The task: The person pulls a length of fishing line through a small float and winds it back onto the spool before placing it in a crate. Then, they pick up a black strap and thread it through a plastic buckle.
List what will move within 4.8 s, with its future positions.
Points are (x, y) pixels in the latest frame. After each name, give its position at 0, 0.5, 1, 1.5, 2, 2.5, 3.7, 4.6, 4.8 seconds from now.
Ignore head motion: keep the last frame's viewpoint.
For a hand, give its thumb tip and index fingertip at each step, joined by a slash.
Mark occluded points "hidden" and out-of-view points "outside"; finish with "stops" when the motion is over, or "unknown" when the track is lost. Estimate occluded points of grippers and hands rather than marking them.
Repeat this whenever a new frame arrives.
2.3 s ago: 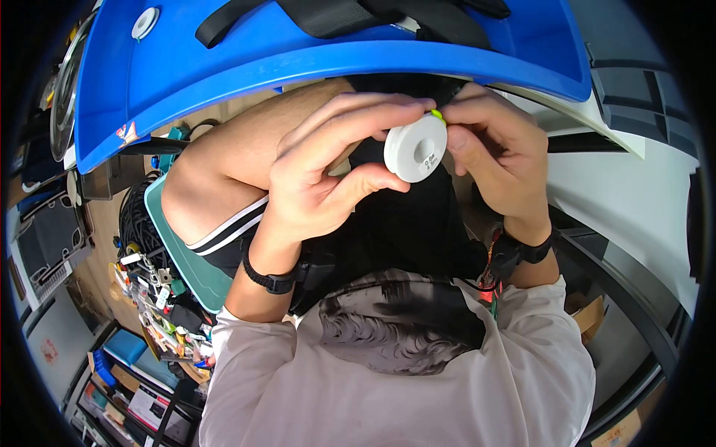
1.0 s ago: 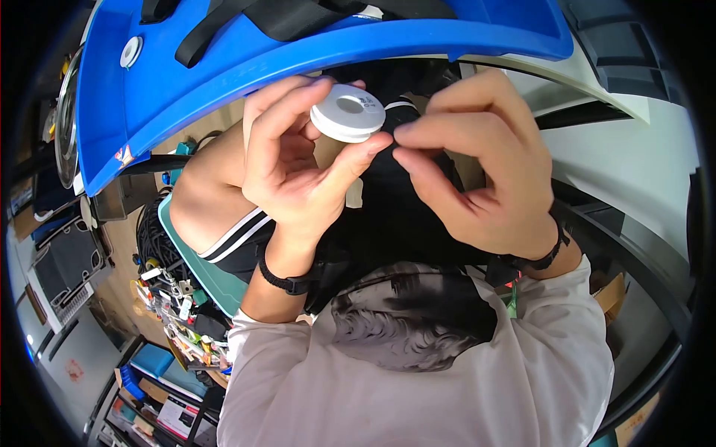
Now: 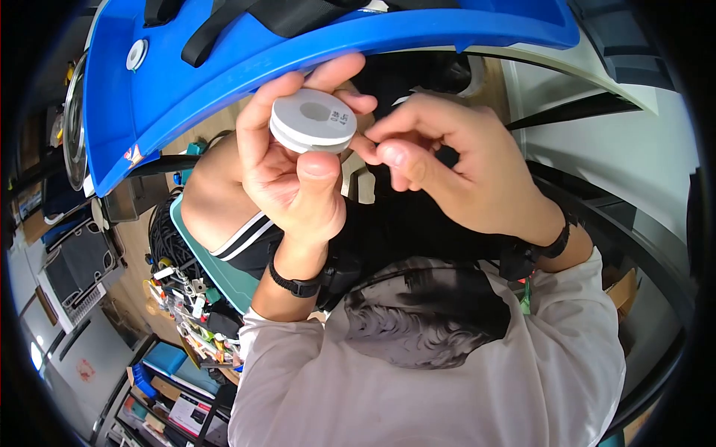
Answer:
white fishing line spool with green label: (313, 120) (305, 123) (322, 131) (411, 156) (428, 171) (436, 203) (415, 172) (444, 172) (424, 194)
left hand: (321, 167)/(281, 62) (300, 169)/(267, 63) (330, 178)/(271, 70) (421, 201)/(402, 86) (441, 214)/(442, 105) (438, 263)/(439, 154) (377, 178)/(407, 113) (441, 184)/(422, 160) (441, 190)/(428, 176)
right hand: (385, 152)/(388, 148) (395, 181)/(421, 171) (437, 239)/(435, 212) (442, 217)/(443, 190) (460, 178)/(456, 148) (490, 210)/(481, 188) (446, 205)/(452, 205) (498, 191)/(505, 170) (494, 196)/(502, 169)

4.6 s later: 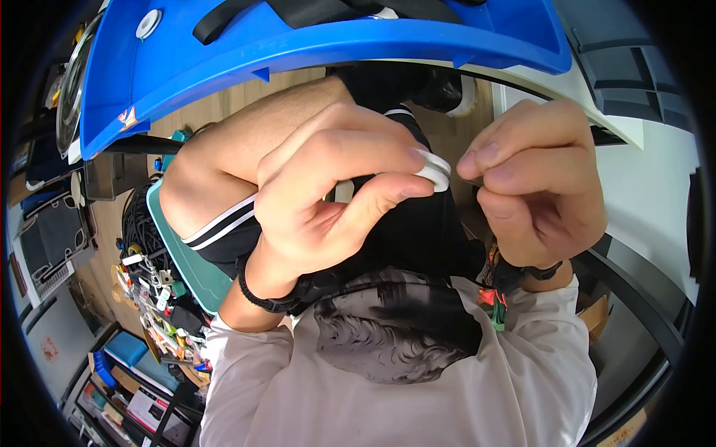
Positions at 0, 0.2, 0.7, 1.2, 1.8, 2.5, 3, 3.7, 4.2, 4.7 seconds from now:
white fishing line spool with green label: (431, 171) (410, 191) (395, 226) (442, 143) (431, 119) (367, 143) (369, 203) (414, 271) (451, 342) (448, 310)
small yellow and red bead float: hidden hidden hidden (385, 182) (442, 174) (515, 167) (536, 143) (484, 241) hidden hidden
left hand: (427, 183)/(411, 157) (426, 189)/(416, 172) (410, 205)/(397, 185) (341, 196)/(343, 174) (410, 192)/(374, 92) (354, 154)/(348, 88) (343, 190)/(410, 145) (395, 267)/(424, 222) (390, 355)/(380, 367) (385, 323)/(386, 331)
right hand: (483, 190)/(491, 170) (478, 194)/(488, 169) (449, 190)/(459, 134) (449, 163)/(441, 87) (457, 125)/(429, 91) (455, 180)/(445, 142) (468, 118)/(448, 85) (482, 230)/(465, 138) (457, 327)/(474, 294) (443, 311)/(463, 283)

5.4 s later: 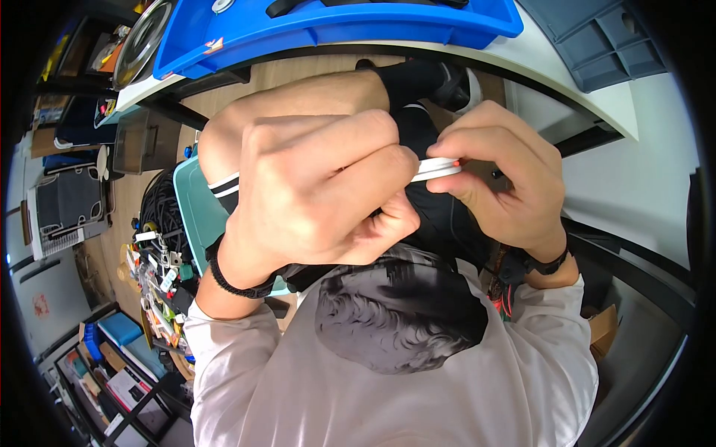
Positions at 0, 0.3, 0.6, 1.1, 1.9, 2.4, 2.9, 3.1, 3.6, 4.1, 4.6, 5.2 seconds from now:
white fishing line spool with green label: (435, 170) (442, 173) (436, 133) (479, 69) (522, 19) (436, 67) (441, 73) (458, 66) (459, 72) (414, 126) (405, 136) (364, 79)
small yellow and red bead float: hidden (422, 228) (426, 192) (428, 136) (489, 54) (452, 72) (407, 98) (428, 85) (422, 91) (386, 143) (392, 157) (415, 87)
left hand: (369, 175)/(384, 169) (384, 182)/(379, 172) (385, 107)/(371, 99) (317, 96)/(323, 96) (292, 130)/(304, 127) (244, 124)/(266, 122) (182, 172)/(204, 151) (165, 203)/(185, 176) (140, 221)/(154, 194) (114, 190)/(128, 158) (113, 93)/(135, 76) (62, 88)/(77, 72)
right hand: (428, 181)/(442, 146) (445, 189)/(456, 145) (446, 149)/(448, 108) (511, 78)/(473, 51) (557, 39)/(518, 16) (466, 58)/(457, 37) (459, 70)/(448, 57) (479, 65)/(463, 51) (477, 72)/(465, 56) (426, 123)/(418, 107) (397, 136)/(379, 123) (362, 104)/(357, 34)

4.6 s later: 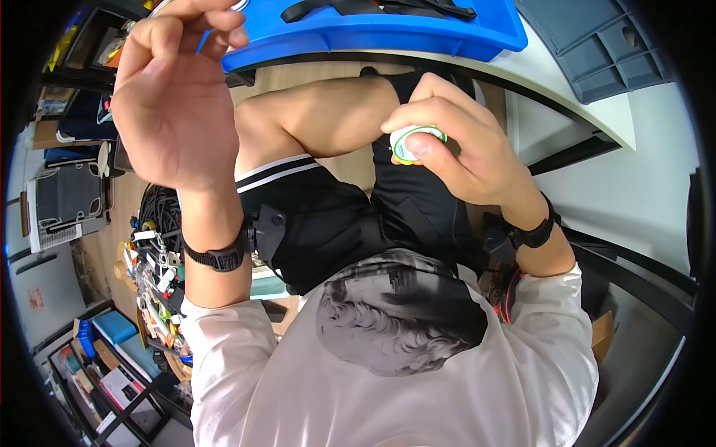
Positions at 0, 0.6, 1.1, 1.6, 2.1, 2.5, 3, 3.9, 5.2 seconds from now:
white fishing line spool with green label: (416, 142) (384, 87) (395, 30) hidden outside outside outside outside outside
small yellow and red bead float: (403, 162) (430, 97) (472, 17) hidden hidden hidden outside hidden hidden
left hand: (135, 81)/(158, 66) (82, 69)/(99, 55) unknown
right hand: (408, 142)/(392, 129) (380, 110)/(379, 44) (363, 55)/outside unknown

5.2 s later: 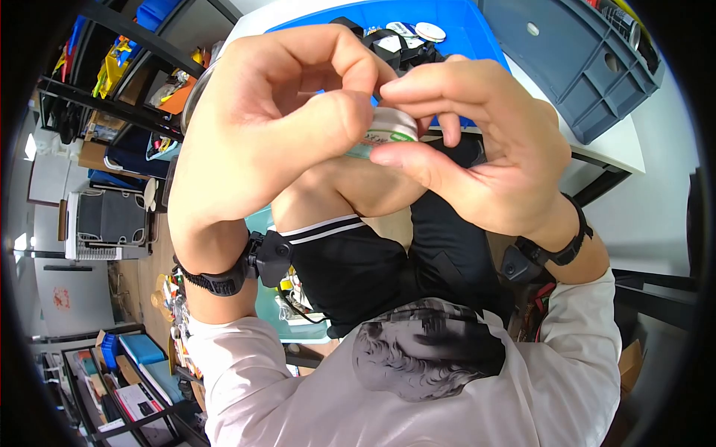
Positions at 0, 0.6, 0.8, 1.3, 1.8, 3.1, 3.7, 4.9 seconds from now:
white fishing line spool with green label: (383, 131) (393, 154) (401, 158) (412, 146) (412, 161) (402, 179) (410, 189) (414, 194)
left hand: (361, 113)/(356, 103) (358, 129)/(355, 120) (364, 128)/(370, 119) (382, 164)/(358, 115) (380, 163)/(381, 141) (373, 177)/(373, 158) (395, 192)/(379, 159) (395, 194)/(389, 179)
right hand: (387, 155)/(396, 77) (405, 167)/(400, 123) (414, 168)/(403, 128) (418, 161)/(412, 119) (421, 170)/(413, 141) (411, 183)/(405, 162) (415, 200)/(412, 168) (420, 209)/(423, 174)

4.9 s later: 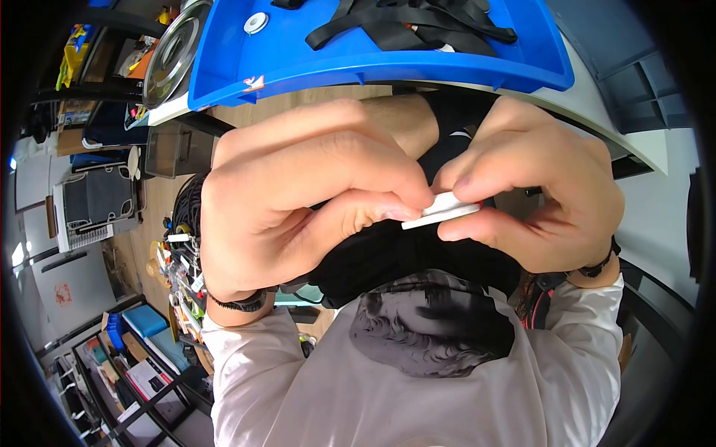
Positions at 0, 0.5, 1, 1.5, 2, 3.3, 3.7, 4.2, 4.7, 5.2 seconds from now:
white fishing line spool with green label: (442, 210) (447, 204) (456, 201) (469, 197) (475, 196) (477, 184) (475, 190) (477, 175) (498, 238) hidden
left hand: (416, 218)/(407, 191) (426, 222)/(409, 185) (426, 222)/(409, 185) (425, 211)/(417, 181) (436, 210)/(418, 179) (454, 222)/(427, 159) (451, 225)/(425, 179) (446, 214)/(422, 168) (456, 275)/(455, 243) (391, 150)/(389, 102)
right hand: (447, 226)/(463, 189) (451, 222)/(481, 176) (459, 221)/(492, 170) (466, 214)/(507, 168) (470, 216)/(512, 169) (474, 205)/(516, 164) (468, 211)/(512, 169) (473, 194)/(505, 150) (517, 222)/(555, 256) unknown

